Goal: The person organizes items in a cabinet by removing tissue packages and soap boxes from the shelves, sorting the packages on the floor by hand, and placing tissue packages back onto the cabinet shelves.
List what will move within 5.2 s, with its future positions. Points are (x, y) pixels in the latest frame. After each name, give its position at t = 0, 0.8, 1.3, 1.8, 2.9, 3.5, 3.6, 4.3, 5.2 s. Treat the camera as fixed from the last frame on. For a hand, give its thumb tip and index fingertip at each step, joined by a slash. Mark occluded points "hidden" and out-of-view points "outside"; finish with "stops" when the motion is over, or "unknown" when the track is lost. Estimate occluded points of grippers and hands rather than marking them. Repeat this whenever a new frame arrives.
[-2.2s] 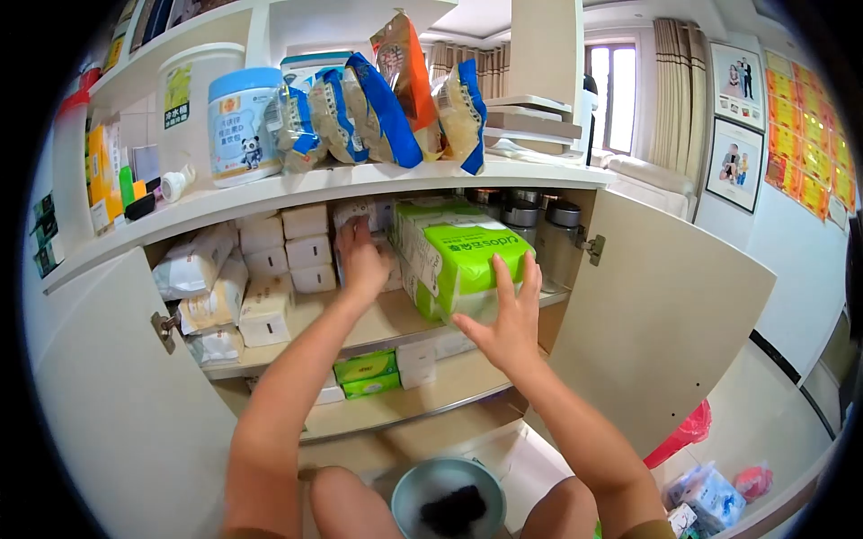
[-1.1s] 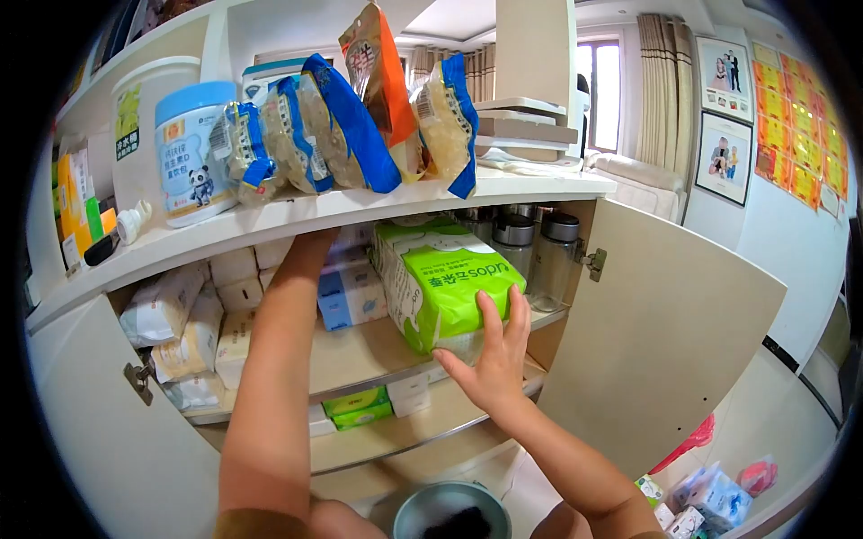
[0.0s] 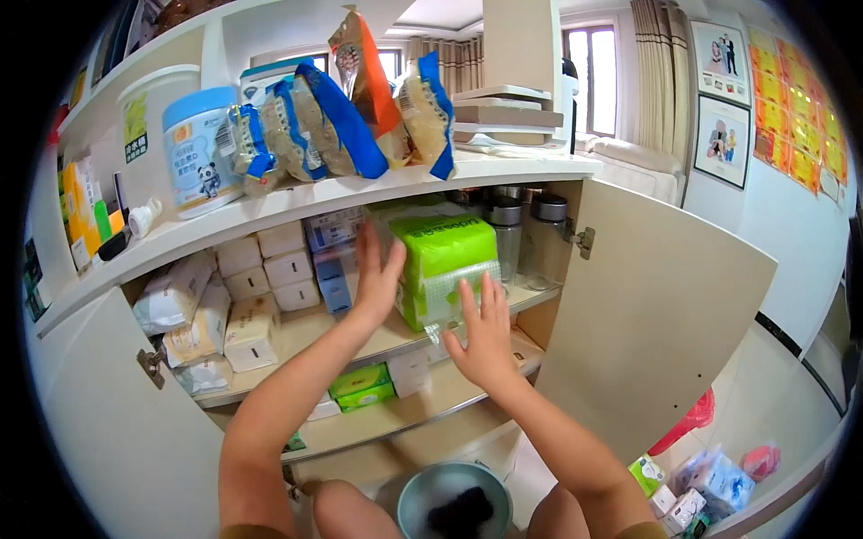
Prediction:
large green tissue multipack: (645, 476) (645, 476) (645, 476) (645, 476) (642, 486) (652, 489) (666, 491) (676, 468) (497, 319)
left hand: (401, 244)/(367, 218) (496, 340)/(479, 295) (672, 449)/(682, 430) (658, 470)/(660, 463) (661, 457)/(662, 445) (636, 462)/(632, 452) (647, 473)/(637, 463) (649, 468)/(637, 442) (466, 317)/(440, 296)
right hand: (452, 329)/(467, 280) (544, 406)/(564, 370) (623, 464)/(641, 446) (625, 518)/(625, 516) (616, 512)/(615, 520) (649, 509)/(646, 510) (656, 520)/(653, 517) outside/(675, 515) (543, 399)/(572, 344)

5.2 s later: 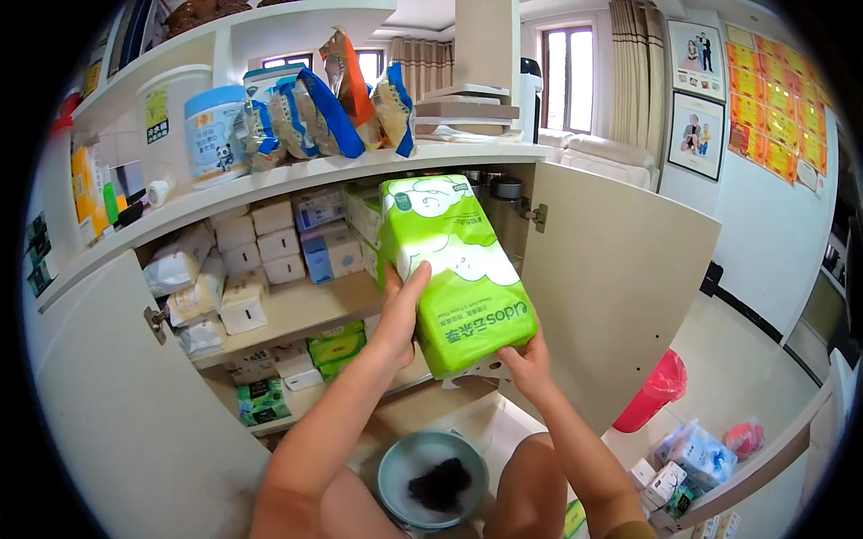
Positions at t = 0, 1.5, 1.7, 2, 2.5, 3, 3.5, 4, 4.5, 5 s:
large green tissue multipack: (454, 274) (469, 233) (464, 223) (462, 216) (448, 224) (447, 229) (431, 221) (403, 203) (398, 199) (408, 204)
left hand: (423, 263)/(406, 255) (368, 177)/(378, 178) (382, 216)/(382, 187) (388, 231)/(372, 177) (382, 214)/(364, 181) (370, 174)/(378, 182) (367, 186)/(369, 187) (363, 200)/(362, 191) (360, 205)/(357, 195) (354, 171)/(365, 168)
right hand: (498, 345)/(522, 297) (542, 241)/(538, 227) (542, 221)/(535, 210) (536, 213)/(530, 211) (511, 228)/(510, 219) (498, 241)/(513, 231) (420, 263)/(475, 209) (395, 219)/(441, 179) (389, 208)/(428, 173) (455, 322)/(470, 291)

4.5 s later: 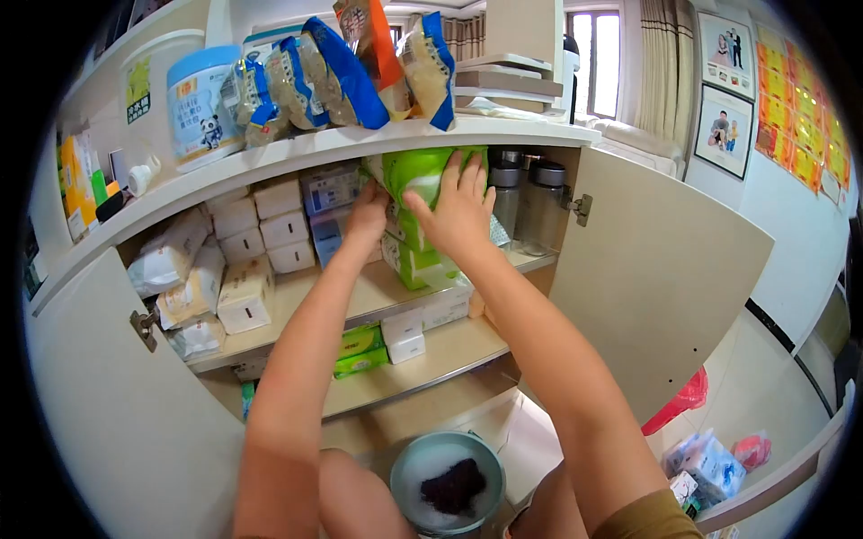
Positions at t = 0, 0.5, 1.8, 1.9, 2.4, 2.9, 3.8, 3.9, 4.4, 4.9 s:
left hand: (379, 186)/(376, 175) (374, 147)/(386, 144) (397, 214)/(400, 207) (435, 255)/(398, 223) (435, 262)/(393, 212) (443, 193)/(389, 159) (496, 371)/(491, 339) (522, 374)/(522, 348) (702, 443)/(706, 435) (669, 466)/(670, 461)
right hand: (415, 192)/(463, 152) (486, 326)/(505, 290) (490, 357)/(498, 323) (495, 359)/(504, 324) (503, 366)/(512, 334) (498, 369)/(505, 336) (574, 376)/(581, 349) (606, 389)/(613, 368) (648, 500)/(652, 493) (639, 533)/(644, 527)

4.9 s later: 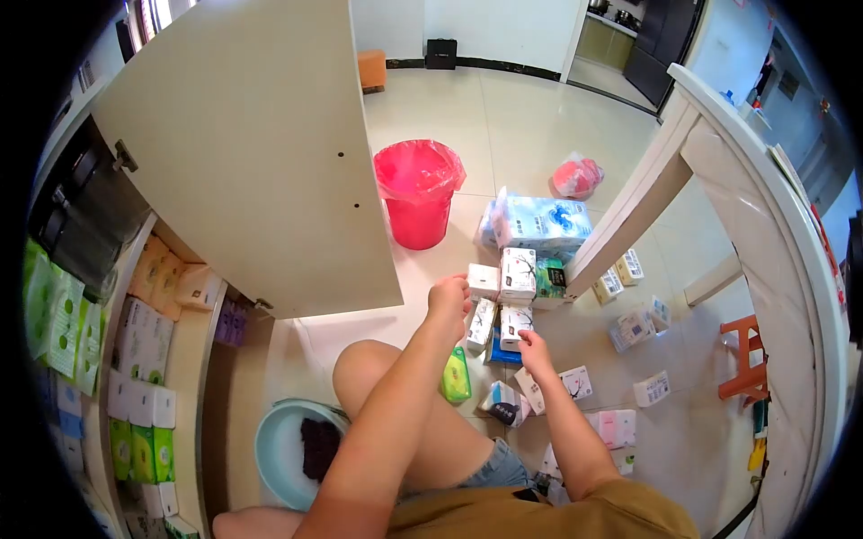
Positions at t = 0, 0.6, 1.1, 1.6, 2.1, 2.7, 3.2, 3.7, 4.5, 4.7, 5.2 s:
white tissue pack with branch print: (515, 327) (516, 327) (510, 331) (501, 309) (457, 293) (453, 288) (440, 290) (356, 303) (165, 451) (155, 485) (145, 533)
white tissue pack with branch print: (518, 274) (518, 274) (518, 274) (518, 274) (518, 272) (523, 282) (516, 331) (435, 324) (210, 411) (199, 430) (180, 431)
left hand: (464, 280)/(464, 271) (479, 276)/(479, 267) (478, 278)/(477, 270) (507, 294)/(486, 287) (460, 292)/(450, 288) (464, 284)/(443, 289) (449, 290)/(429, 287) (349, 288)/(362, 280) (165, 441)/(179, 429) (150, 468)/(162, 451) (151, 530)/(151, 520)
right hand: (519, 339)/(518, 329) (517, 322)/(534, 324) (511, 335)/(517, 335) (506, 328)/(500, 318) (511, 287)/(513, 294) (523, 286)/(522, 296) (530, 330)/(521, 324) (440, 304)/(419, 294) (192, 405)/(201, 405) (185, 416)/(191, 414) (170, 414)/(178, 415)

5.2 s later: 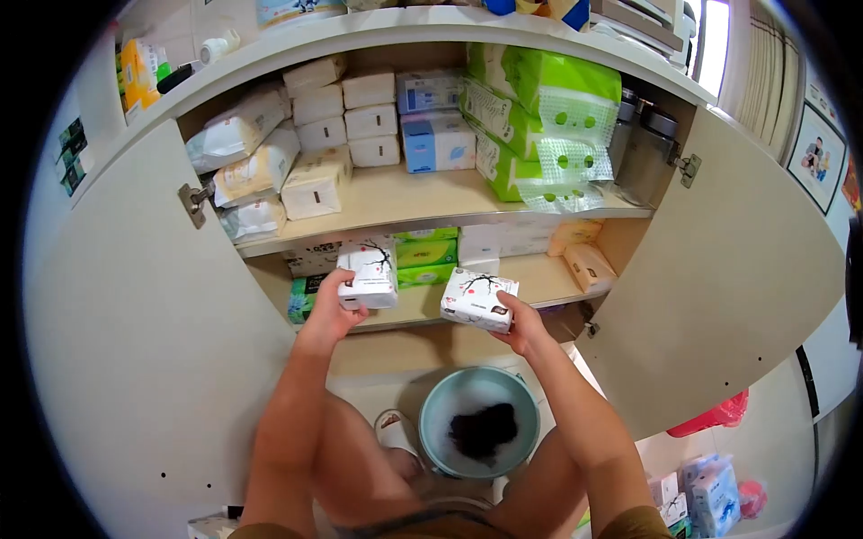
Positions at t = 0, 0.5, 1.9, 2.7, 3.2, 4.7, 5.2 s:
white tissue pack with branch print: (480, 299) (472, 305) (435, 298) (335, 262) (363, 247) (371, 249) (371, 249)
left hand: (350, 270)/(358, 269) (348, 256)/(351, 256) (408, 281)/(417, 281) (320, 250)/(332, 253) (354, 236)/(356, 234) (624, 329)/(620, 332) (696, 480)/(692, 481)
right hand: (502, 290)/(494, 294) (495, 294)/(488, 298) (483, 287)/(470, 286) (496, 291)/(491, 293) (502, 293)/(497, 293) (671, 426)/(671, 418) (623, 523)/(623, 519)

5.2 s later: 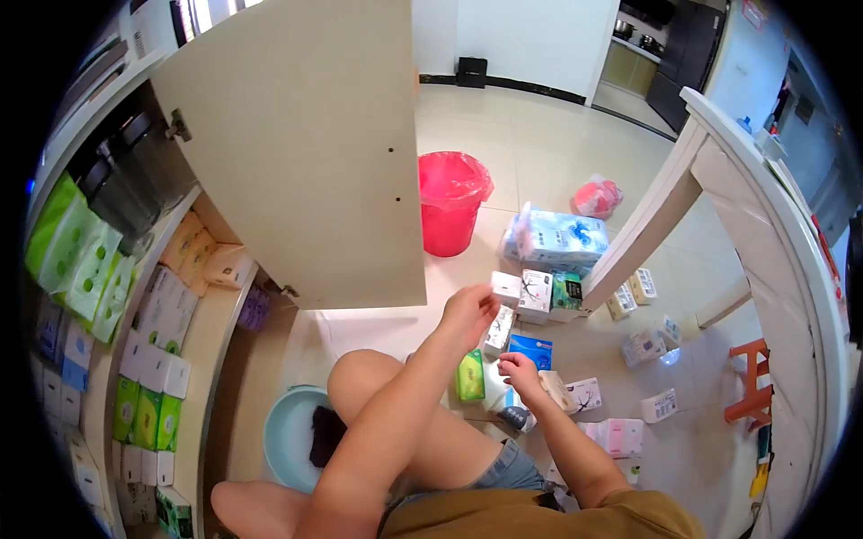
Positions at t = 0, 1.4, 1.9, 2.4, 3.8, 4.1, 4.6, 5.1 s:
white tissue pack with branch print: (535, 292) (533, 304) (520, 317) (470, 313) (443, 311) (407, 280) (235, 343) (168, 417)
pink and white tissue pack: (506, 288) (506, 288) (506, 288) (506, 288) (500, 291) (457, 261) (274, 303) (172, 391)
left hand: (489, 282)/(487, 286) (509, 290)/(509, 292) (518, 303)/(504, 308) (472, 311)/(451, 309) (445, 309)/(420, 314) (422, 270)/(404, 280) (244, 331)/(241, 335) (165, 407)/(176, 392)
right hand: (501, 359)/(499, 354) (532, 314)/(532, 320) (526, 338)/(518, 334) (496, 325)/(491, 324) (507, 314)/(523, 289) (469, 300)/(493, 270) (300, 288)/(298, 249) (172, 382)/(177, 384)

